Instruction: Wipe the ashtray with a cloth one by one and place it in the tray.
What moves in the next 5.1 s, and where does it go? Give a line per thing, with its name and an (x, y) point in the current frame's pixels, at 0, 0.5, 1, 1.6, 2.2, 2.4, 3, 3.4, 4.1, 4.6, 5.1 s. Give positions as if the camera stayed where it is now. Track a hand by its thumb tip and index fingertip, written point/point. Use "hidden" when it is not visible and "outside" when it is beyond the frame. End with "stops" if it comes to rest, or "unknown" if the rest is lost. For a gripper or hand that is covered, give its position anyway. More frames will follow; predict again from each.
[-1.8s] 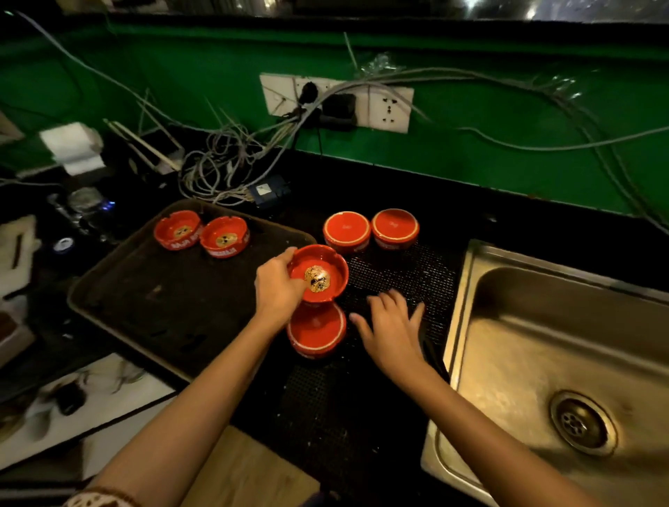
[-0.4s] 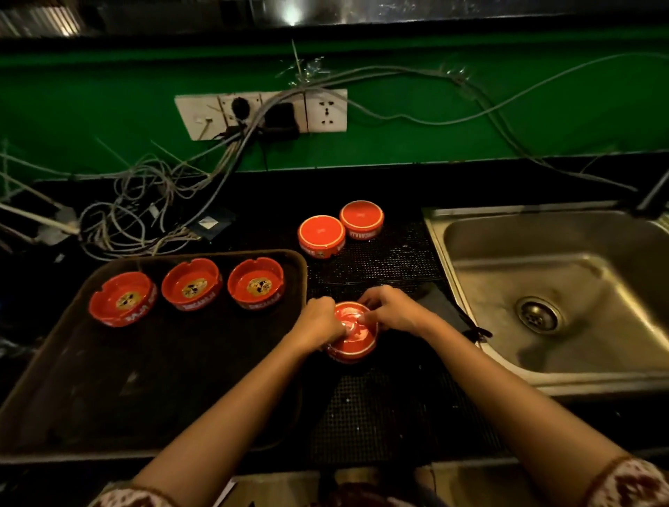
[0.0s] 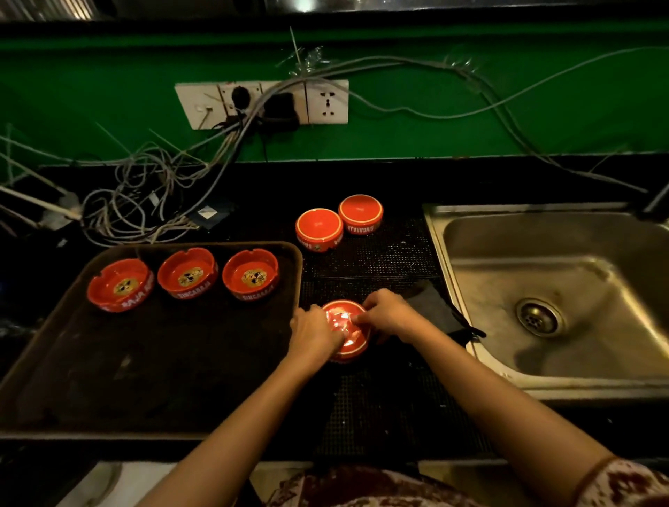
red ashtray: (345, 329) (354, 313) (376, 287) (365, 299) (360, 295) (360, 293) (368, 308) (371, 314) (378, 311) (372, 310) (378, 310)
dark gray cloth: (439, 310) (439, 310) (439, 310) (371, 282) (361, 279) (365, 291) (362, 283) (362, 290) (369, 291) (374, 285) (364, 292)
left hand: (346, 334)/(317, 309) (353, 322)/(324, 293) (373, 293)/(356, 277) (357, 302)/(358, 285) (353, 294)/(353, 285) (352, 292)/(354, 283) (368, 306)/(361, 296) (376, 315)/(356, 306) (372, 315)/(359, 299) (367, 313)/(355, 297) (362, 308)/(357, 301)
right hand: (353, 320)/(359, 313) (362, 309)/(363, 288) (395, 291)/(383, 261) (376, 287)/(368, 269) (377, 288)/(367, 266) (376, 302)/(365, 279) (362, 286)/(347, 276) (365, 300)/(344, 281) (377, 302)/(350, 274) (375, 295)/(361, 268) (373, 298)/(344, 280)

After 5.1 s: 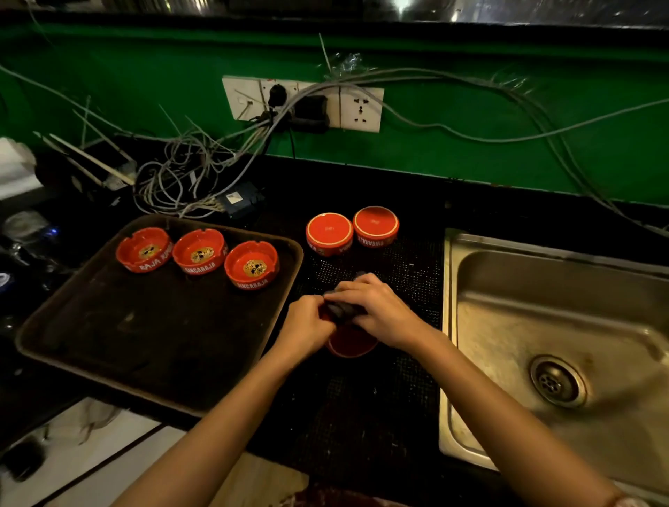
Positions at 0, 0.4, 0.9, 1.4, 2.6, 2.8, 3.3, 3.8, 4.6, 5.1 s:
red ashtray: (348, 330) (342, 332) (347, 328) (342, 326) (347, 330) (345, 322) (330, 326) (314, 336) (342, 313) (334, 318)
dark gray cloth: (345, 307) (352, 307) (359, 307) (361, 303) (349, 307) (370, 300) (355, 305) (341, 314) (382, 274) (348, 328)
left hand: (337, 323)/(335, 315) (335, 330)/(331, 318) (345, 333)/(339, 317) (338, 336)/(333, 320) (341, 324)/(342, 311) (341, 330)/(331, 300) (320, 324)/(313, 308) (308, 331)/(312, 337) (333, 331)/(337, 299) (321, 330)/(309, 308)
right hand: (350, 316)/(324, 292) (348, 319)/(332, 286) (355, 319)/(333, 287) (355, 320)/(349, 282) (360, 318)/(332, 286) (361, 316)/(352, 282) (347, 324)/(342, 289) (333, 334)/(314, 303) (375, 285)/(376, 259) (354, 337)/(348, 321)

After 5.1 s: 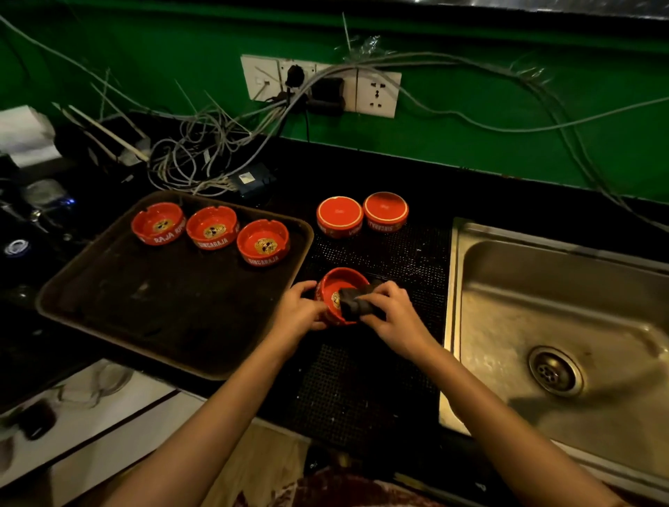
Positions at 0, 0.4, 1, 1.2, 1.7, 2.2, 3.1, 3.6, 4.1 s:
red ashtray: (343, 295) (338, 296) (345, 290) (346, 292) (354, 289) (354, 289) (364, 282) stops
dark gray cloth: (356, 304) (350, 303) (363, 317) (357, 326) (363, 331) (359, 343) (356, 341) (353, 332) (357, 341)
left hand: (330, 305)/(319, 284) (329, 307)/(321, 287) (331, 302)/(321, 281) (331, 303)/(321, 278) (341, 289)/(327, 266) (340, 288)/(338, 285) (358, 277)/(340, 264) (353, 284)/(354, 276) (358, 275)/(355, 267)
right hand: (361, 313)/(356, 298) (359, 278)/(349, 256) (337, 333)/(332, 296) (353, 332)/(343, 309) (358, 325)/(355, 310) (355, 326)/(349, 312) (360, 320)/(353, 301) (362, 312)/(354, 299) (364, 318)/(357, 298)

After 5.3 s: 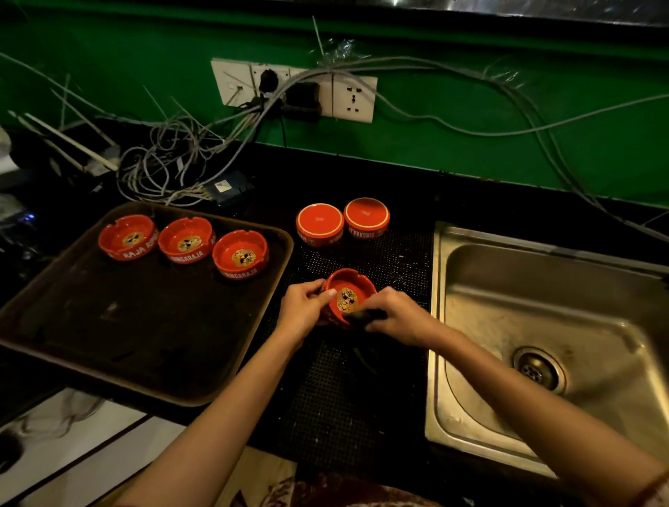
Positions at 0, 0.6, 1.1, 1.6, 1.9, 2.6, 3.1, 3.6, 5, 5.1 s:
red ashtray: (349, 296) (343, 294) (337, 303) (353, 307) (356, 306) (353, 298) (351, 291) (346, 295) (347, 290) (345, 287)
dark gray cloth: (368, 329) (345, 310) (336, 313) (338, 323) (350, 326) (342, 323) (342, 313) (340, 307) (356, 318) (350, 313)
left hand: (335, 292)/(331, 281) (334, 295)/(337, 288) (327, 300)/(331, 293) (336, 298)/(332, 289) (341, 294)/(338, 297) (340, 301)/(348, 315) (339, 292)/(345, 304) (329, 288)/(337, 296) (339, 287)/(340, 300) (339, 290)/(342, 301)
right hand: (367, 328)/(349, 309) (343, 309)/(333, 299) (337, 310)/(335, 308) (323, 343)/(327, 312) (344, 346)/(344, 319) (332, 326)/(341, 307) (334, 321)/(341, 302) (350, 344)/(330, 300) (368, 330)/(355, 315) (350, 323)/(346, 311)

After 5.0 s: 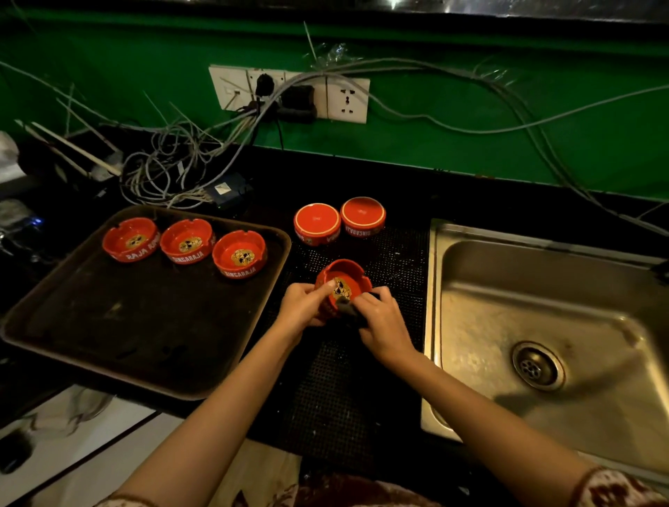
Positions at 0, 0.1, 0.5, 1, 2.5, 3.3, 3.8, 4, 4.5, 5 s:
red ashtray: (343, 286) (341, 283) (341, 288) (302, 296) (84, 293) stops
red ashtray: (317, 224) (317, 224) (317, 224) (317, 224) (317, 224) (317, 222) (321, 223) (324, 230) (320, 264) (327, 287)
dark gray cloth: (351, 313) (345, 308) (353, 311) (344, 300) (339, 324) (339, 324) (339, 324) (339, 324) (339, 324) (349, 269)
left hand: (335, 283)/(336, 296) (335, 286)/(338, 297) (331, 277)/(332, 290) (280, 288)/(291, 295) (50, 299)/(57, 296) (305, 221)/(292, 211) (311, 225)/(304, 212) (312, 236)/(307, 211) (313, 270)/(305, 249) (329, 289)/(329, 284)
right hand: (364, 325)/(351, 310) (346, 318)/(342, 306) (356, 317)/(350, 308) (337, 301)/(340, 289) (119, 288)/(115, 281) (334, 231)/(341, 234) (335, 235)/(335, 233) (341, 244)/(340, 234) (318, 298)/(334, 294) (342, 258)/(342, 252)

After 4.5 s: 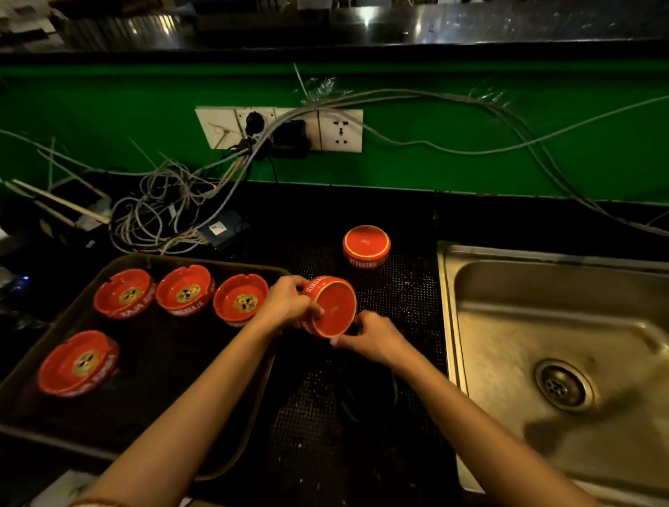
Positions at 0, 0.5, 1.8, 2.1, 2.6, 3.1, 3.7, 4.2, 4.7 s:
red ashtray: (329, 306) (340, 332) (332, 336) (344, 337) (348, 345) (347, 355) stops
dark gray cloth: (366, 385) (365, 317) (360, 318) (367, 317) (363, 327) (366, 331) (347, 314) (341, 314) (351, 321)
left hand: (323, 315)/(312, 291) (343, 334)/(342, 328) (335, 337)/(346, 327) (335, 336)/(343, 327) (346, 348)/(353, 325) (347, 365)/(346, 341) (349, 353)/(341, 326) (343, 353)/(335, 331) (352, 347)/(341, 328)
right hand: (331, 346)/(348, 338) (356, 305)/(354, 298) (344, 343)/(345, 316) (369, 337)/(369, 314) (365, 323)/(353, 302) (369, 336)/(360, 312) (345, 332)/(335, 313) (343, 328)/(335, 307) (357, 334)/(343, 310)

